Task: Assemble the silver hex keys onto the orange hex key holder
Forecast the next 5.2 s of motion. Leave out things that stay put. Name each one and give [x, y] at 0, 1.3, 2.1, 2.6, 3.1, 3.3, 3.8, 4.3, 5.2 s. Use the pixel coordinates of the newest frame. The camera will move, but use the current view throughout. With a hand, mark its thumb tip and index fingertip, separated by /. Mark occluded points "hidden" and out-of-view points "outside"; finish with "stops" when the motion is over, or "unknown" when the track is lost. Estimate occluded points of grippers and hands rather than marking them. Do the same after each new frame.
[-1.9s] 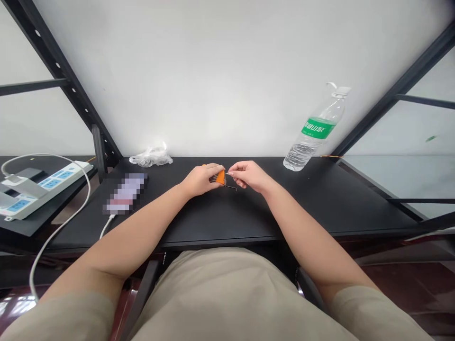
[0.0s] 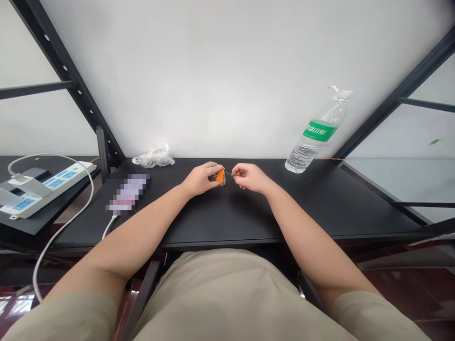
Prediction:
orange hex key holder: [221, 176] [224, 180] [240, 177] [238, 173] [240, 170] stops
orange hex key holder: hidden hidden [206, 170] [208, 175] [216, 175] [216, 174] [217, 178] [209, 175] [211, 176]
large silver hex key: hidden hidden [210, 175] [213, 180] [221, 180] [222, 181] [223, 184] [222, 187] [224, 188]
left hand: [221, 184]/[226, 171] [226, 186]/[230, 174] [206, 171]/[206, 161] [212, 180]/[207, 173] [219, 182]/[218, 173] [219, 182]/[217, 177] [220, 186]/[217, 183] [211, 182]/[208, 178] [213, 184]/[210, 180]
right hand: [237, 182]/[234, 178] [227, 173]/[232, 174] [240, 172]/[243, 168] [237, 181]/[238, 179] [221, 184]/[220, 181] [222, 183]/[225, 182] [220, 184]/[227, 188] [229, 183]/[237, 189] [241, 182]/[240, 184]

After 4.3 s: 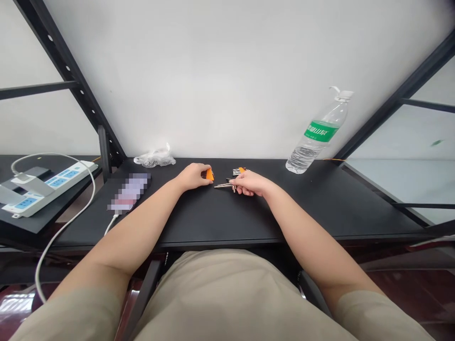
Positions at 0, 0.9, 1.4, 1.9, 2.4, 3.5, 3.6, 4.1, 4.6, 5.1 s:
orange hex key holder: [210, 175] [212, 176] [212, 176] [213, 176] [222, 177] [212, 174] stops
left hand: [212, 182]/[209, 178] [214, 184]/[211, 180] [215, 184]/[212, 179] [216, 184]/[213, 179] [225, 186]/[226, 176] [215, 182]/[211, 176] [215, 182]/[211, 176] [215, 182]/[212, 175] [216, 182]/[213, 175] [214, 183]/[216, 173]
right hand: [230, 183]/[238, 189] [242, 182]/[241, 184] [242, 180]/[238, 180] [232, 190]/[232, 188] [227, 175]/[224, 174] [235, 180]/[243, 186] [235, 180]/[243, 186] [238, 179]/[240, 181] [232, 192]/[231, 188] [232, 195]/[231, 195]

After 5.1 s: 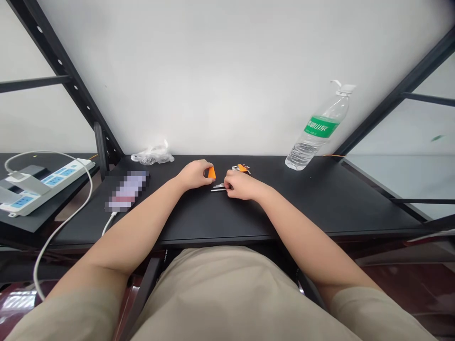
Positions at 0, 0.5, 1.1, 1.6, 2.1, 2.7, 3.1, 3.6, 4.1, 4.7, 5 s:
large silver hex key: [219, 190] [225, 173] [224, 176] [219, 177] [215, 178] [218, 178] [221, 178] [219, 179] [221, 180] stops
silver hex key: [224, 185] [224, 185] [224, 185] [224, 185] [221, 189] [223, 172] [222, 174] hidden hidden hidden hidden
silver hex key: hidden hidden hidden hidden hidden [225, 185] [225, 185] [224, 186] [226, 171] [224, 173] [224, 174]
right hand: [231, 193]/[230, 192] [236, 173]/[234, 174] [231, 177]/[232, 177] [227, 181]/[225, 180] [233, 189]/[231, 188] [234, 173]/[229, 176] [229, 179]/[226, 178] [233, 189]/[234, 191] [237, 174]/[233, 176] [232, 175]/[227, 177] [224, 176]/[224, 175]

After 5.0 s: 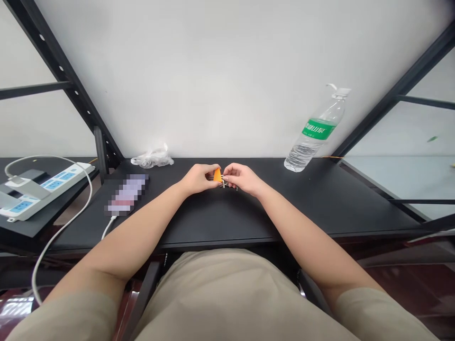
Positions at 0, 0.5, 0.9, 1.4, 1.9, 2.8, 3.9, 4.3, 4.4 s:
silver hex key: [230, 186] [230, 186] [230, 186] [230, 186] [230, 186] [224, 177] hidden hidden hidden
right hand: [223, 179]/[224, 177] [235, 191]/[236, 191] [237, 185]/[235, 186] [239, 189]/[240, 188] [233, 189]/[236, 188] [234, 183]/[232, 182] [232, 183]/[229, 183] [236, 188]/[236, 189] [237, 190]/[238, 190]

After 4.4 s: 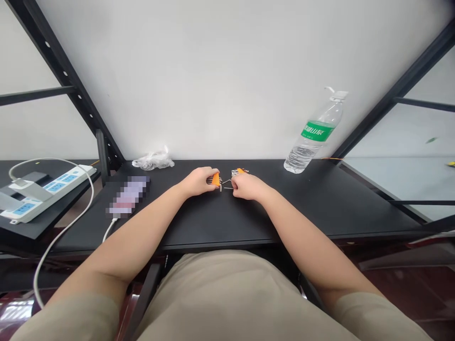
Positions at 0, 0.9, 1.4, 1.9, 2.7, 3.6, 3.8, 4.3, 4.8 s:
small silver hex key: [229, 189] [225, 175] [222, 176] hidden hidden hidden hidden hidden hidden
left hand: [216, 187]/[220, 178] [217, 186]/[220, 178] [220, 187]/[223, 179] [219, 186]/[222, 177] [218, 187]/[223, 176] [220, 188]/[222, 180] [222, 187]/[226, 175] [215, 185]/[218, 166] [216, 186]/[220, 173]
right hand: [237, 192]/[238, 191] [234, 176]/[230, 179] [226, 178]/[222, 178] [228, 179]/[226, 180] [232, 182]/[230, 182] [227, 177]/[223, 180] [225, 174]/[223, 173] [230, 182]/[227, 181] [233, 186]/[233, 186]

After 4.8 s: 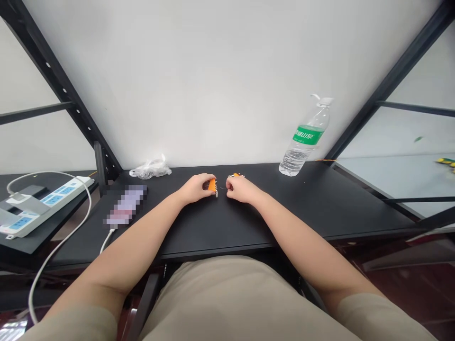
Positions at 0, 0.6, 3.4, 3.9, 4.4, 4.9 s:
orange hex key holder: [236, 175] [236, 175] [236, 175] [239, 180] [240, 183] [222, 194]
left hand: [214, 193]/[217, 180] [214, 194]/[217, 180] [210, 189]/[214, 177] [245, 186]/[237, 179] [240, 190]/[237, 180] [219, 197]/[220, 193]
right hand: [231, 192]/[230, 191] [227, 184]/[220, 185] unknown

